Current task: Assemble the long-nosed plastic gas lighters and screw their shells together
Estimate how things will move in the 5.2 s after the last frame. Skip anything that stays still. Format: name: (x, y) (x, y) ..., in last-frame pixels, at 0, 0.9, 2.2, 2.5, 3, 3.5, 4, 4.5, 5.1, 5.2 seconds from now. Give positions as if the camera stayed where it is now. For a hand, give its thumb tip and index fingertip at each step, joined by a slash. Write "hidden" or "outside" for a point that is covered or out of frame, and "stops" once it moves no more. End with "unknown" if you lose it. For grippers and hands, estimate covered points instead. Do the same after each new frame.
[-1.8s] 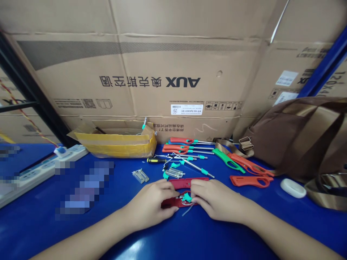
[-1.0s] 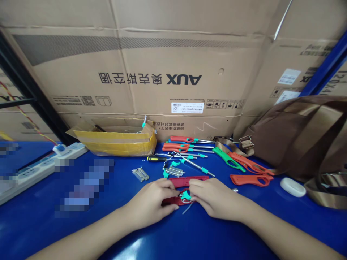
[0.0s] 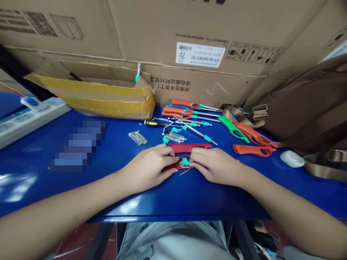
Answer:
small clear lighter gas tank: (173, 139) (173, 139) (173, 139) (173, 139) (173, 139) (174, 142) (174, 143) (181, 158) (180, 153) (179, 154)
left hand: (176, 168)/(181, 163) (179, 169)/(183, 164) (161, 144)/(164, 141) (155, 144)/(161, 137) (170, 146)/(174, 141) (171, 147)/(174, 142) (170, 145)/(174, 142) (176, 159)/(184, 156) (176, 151)/(178, 157) (176, 149)/(176, 158)

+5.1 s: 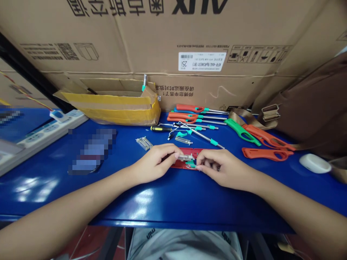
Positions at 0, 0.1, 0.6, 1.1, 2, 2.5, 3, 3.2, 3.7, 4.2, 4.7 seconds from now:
left hand: (181, 155)/(183, 162) (181, 153)/(182, 162) (181, 151)/(175, 163) (181, 152)/(175, 163) (185, 154)/(184, 157) (186, 155)/(185, 159) stops
right hand: (197, 167)/(199, 170) (196, 166)/(197, 167) (196, 165)/(199, 166) (197, 165)/(199, 166) (197, 159)/(200, 162) (198, 158)/(196, 160) (197, 158)/(197, 161) stops

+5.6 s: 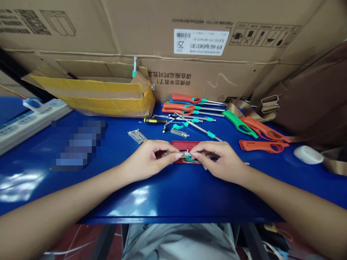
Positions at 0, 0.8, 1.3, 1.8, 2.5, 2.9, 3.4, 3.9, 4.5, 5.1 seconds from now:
small clear lighter gas tank: (183, 155) (183, 155) (182, 154) (183, 155) (179, 157) (179, 160) (178, 162) (177, 165) stops
left hand: (182, 156)/(182, 158) (182, 157)/(183, 159) (181, 155)/(182, 156) (181, 157)/(185, 157) (176, 160)/(183, 157) (176, 160)/(181, 160) (176, 164)/(179, 162) (176, 169)/(174, 167) (173, 169)/(172, 166) (175, 166)/(173, 165)
right hand: (193, 155)/(191, 157) (194, 155)/(190, 158) (193, 153)/(191, 156) (193, 155)/(190, 159) (192, 162)/(188, 157) (192, 163)/(187, 156) (191, 163)/(186, 156) (191, 167)/(186, 158) stops

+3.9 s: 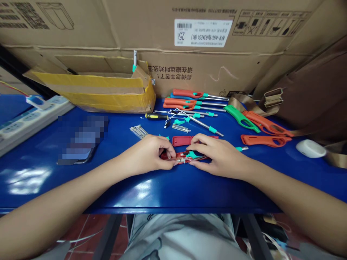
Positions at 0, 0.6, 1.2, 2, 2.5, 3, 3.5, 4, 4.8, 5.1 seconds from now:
red lighter body with teal trigger and metal nozzle: (189, 156) (189, 156) (190, 155) (186, 150) (189, 150) (190, 150) (191, 150) (189, 149) stops
small clear lighter gas tank: (178, 160) (178, 159) (179, 160) (176, 150) hidden hidden hidden hidden hidden hidden
left hand: (178, 163)/(176, 161) (175, 163)/(174, 160) (177, 160)/(175, 160) (177, 152)/(174, 152) (178, 153)/(184, 153) (178, 155)/(184, 158) (179, 157)/(191, 151) (180, 160)/(192, 155) (176, 157)/(193, 155) (176, 156)/(192, 153)
right hand: (193, 161)/(188, 152) (192, 161)/(188, 153) (191, 161)/(188, 153) (191, 171)/(181, 152) (200, 147)/(199, 148) (204, 149)/(203, 153) (204, 150)/(202, 153) (200, 156)/(199, 158) (200, 155)/(198, 157) (199, 158)/(198, 159)

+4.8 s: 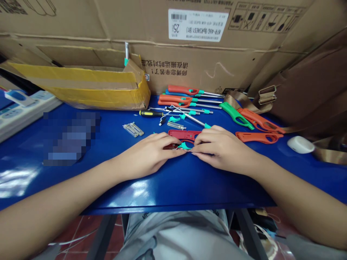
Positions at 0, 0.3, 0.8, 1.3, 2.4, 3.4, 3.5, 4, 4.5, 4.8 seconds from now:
red lighter cover shell: (190, 135) (190, 135) (190, 135) (190, 135) (190, 135) (190, 135) (190, 135) (190, 136) (185, 132) (183, 140)
left hand: (171, 155)/(188, 152) (171, 154)/(187, 150) (170, 154)/(186, 151) (170, 155)/(186, 152) (170, 154)/(188, 152) (169, 155)/(187, 152) (169, 155)/(187, 152) (175, 157)/(184, 152) (168, 139)/(175, 134) (173, 147)/(180, 136)
right hand: (195, 152)/(193, 154) (194, 156)/(193, 156) (194, 155)/(192, 156) (194, 155)/(192, 156) (195, 152)/(193, 160) (202, 149)/(202, 158) (203, 147)/(201, 155) (201, 136)/(197, 134) (198, 135)/(195, 134) (197, 133)/(191, 135)

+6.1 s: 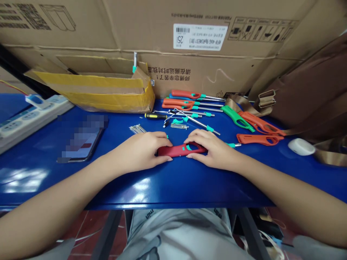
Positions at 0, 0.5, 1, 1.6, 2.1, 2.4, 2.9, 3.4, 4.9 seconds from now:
red lighter body with teal trigger and metal nozzle: (183, 154) (182, 152) (183, 152) (182, 152) (183, 154) (183, 154) (187, 148) (187, 150) (184, 148)
red lighter cover shell: (182, 149) (182, 148) (182, 148) (182, 148) (183, 150) (183, 151) (187, 144) (187, 147) (185, 146)
left hand: (169, 157)/(171, 151) (169, 155)/(171, 148) (169, 156)/(171, 149) (174, 154)/(171, 150) (178, 157)/(171, 155) (179, 158)/(170, 156) (178, 154)/(167, 151) (177, 156)/(165, 153) (182, 142)/(183, 146)
right hand: (188, 156)/(184, 146) (188, 154)/(186, 144) (188, 155)/(186, 145) (191, 154)/(184, 149) (191, 156)/(188, 155) (190, 156)/(188, 155) (197, 150)/(204, 151) (198, 155)/(212, 152) (192, 159)/(190, 152)

